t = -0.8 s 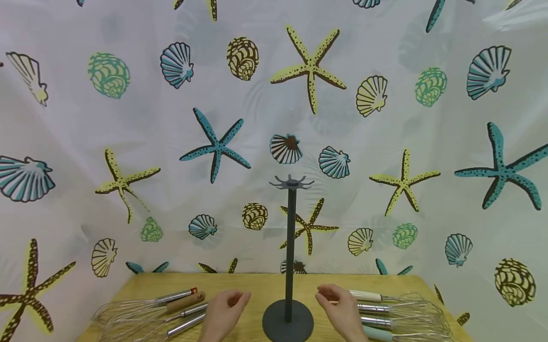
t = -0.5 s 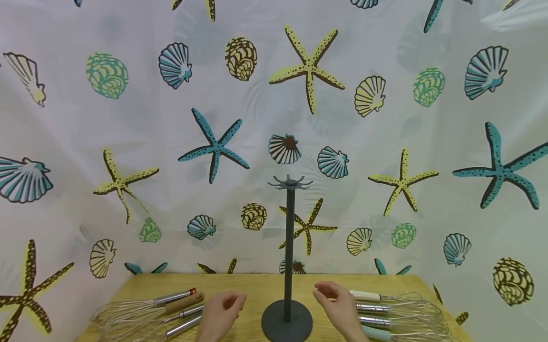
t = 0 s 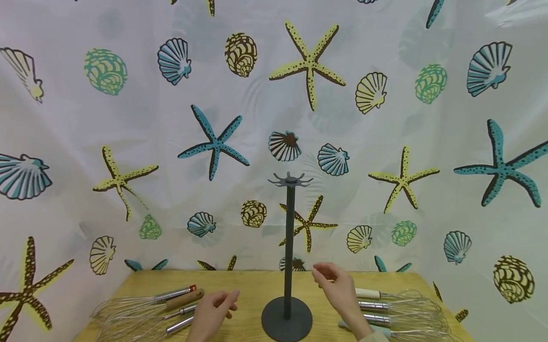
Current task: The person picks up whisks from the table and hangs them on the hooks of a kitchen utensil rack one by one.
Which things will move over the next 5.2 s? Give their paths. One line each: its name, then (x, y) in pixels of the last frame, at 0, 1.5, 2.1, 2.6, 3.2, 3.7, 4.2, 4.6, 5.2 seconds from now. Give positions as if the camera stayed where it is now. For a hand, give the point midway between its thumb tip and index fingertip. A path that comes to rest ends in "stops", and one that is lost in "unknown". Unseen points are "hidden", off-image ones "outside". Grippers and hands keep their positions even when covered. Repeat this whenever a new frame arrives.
left hand: (229, 282) (221, 283) (219, 282) (221, 281) (216, 280) (210, 279) (200, 281) (190, 285) (184, 289)
right hand: (294, 257) (290, 200) (290, 190) (292, 182) stops

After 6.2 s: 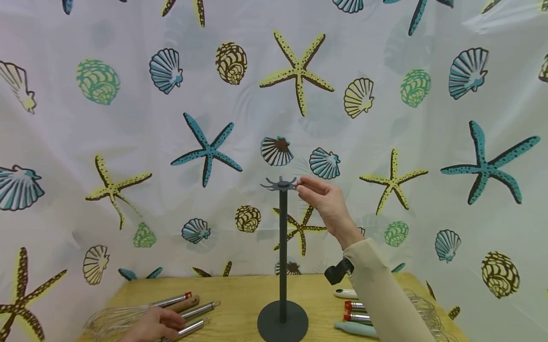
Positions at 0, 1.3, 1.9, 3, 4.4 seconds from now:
small steel whisk: (167, 338) (172, 336) (181, 323) (195, 291) (221, 266)
left hand: (178, 312) (183, 313) (191, 302) (197, 270) (218, 246)

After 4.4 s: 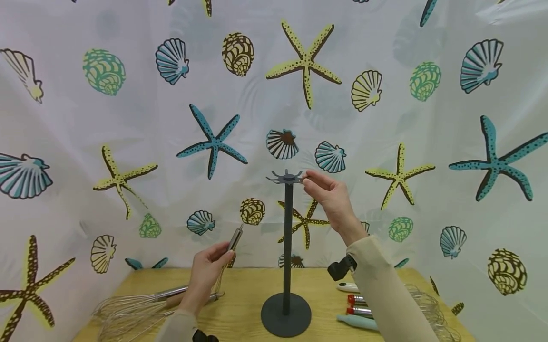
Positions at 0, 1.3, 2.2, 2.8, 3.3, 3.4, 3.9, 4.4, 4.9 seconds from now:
small steel whisk: (226, 258) (233, 236) (245, 225) (249, 218) (254, 213) (255, 213) (260, 211) stops
left hand: (223, 239) (228, 216) (238, 207) (240, 200) (246, 196) (247, 196) (250, 194) (254, 191) (255, 191)

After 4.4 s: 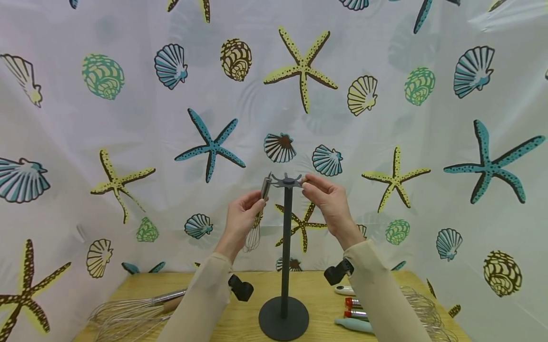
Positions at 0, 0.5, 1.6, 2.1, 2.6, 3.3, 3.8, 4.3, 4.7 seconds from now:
small steel whisk: (260, 211) (260, 212) (268, 219) (273, 222) stops
left hand: (252, 194) (253, 194) (258, 200) (262, 202) (261, 203) (255, 210) (250, 221) (241, 228) (235, 236)

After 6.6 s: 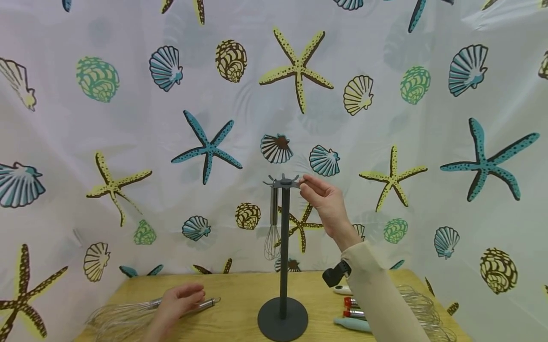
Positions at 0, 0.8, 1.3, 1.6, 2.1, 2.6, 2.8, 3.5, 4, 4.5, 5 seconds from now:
large steel whisk: (157, 321) (157, 321) (157, 321) (157, 321) (160, 324) (160, 325) (162, 325) (181, 307) (195, 299) (203, 294) (209, 288)
left hand: (197, 277) (187, 283) (189, 280) (186, 285) (184, 297) (186, 301) (188, 301) (201, 281) (211, 272) (215, 267) (217, 261)

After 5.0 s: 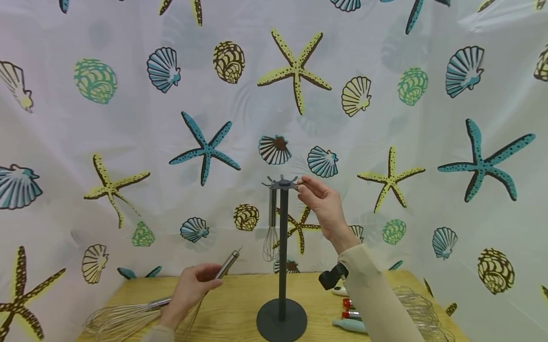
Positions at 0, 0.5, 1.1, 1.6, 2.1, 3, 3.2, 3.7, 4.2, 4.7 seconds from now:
large steel whisk: (207, 290) (216, 284) (222, 277) (225, 273) (232, 267) (242, 261) (244, 258) (247, 250) (252, 248) (255, 245)
left hand: (215, 262) (219, 257) (222, 250) (224, 246) (229, 241) (236, 232) (238, 230) (240, 223) (243, 219) (246, 219)

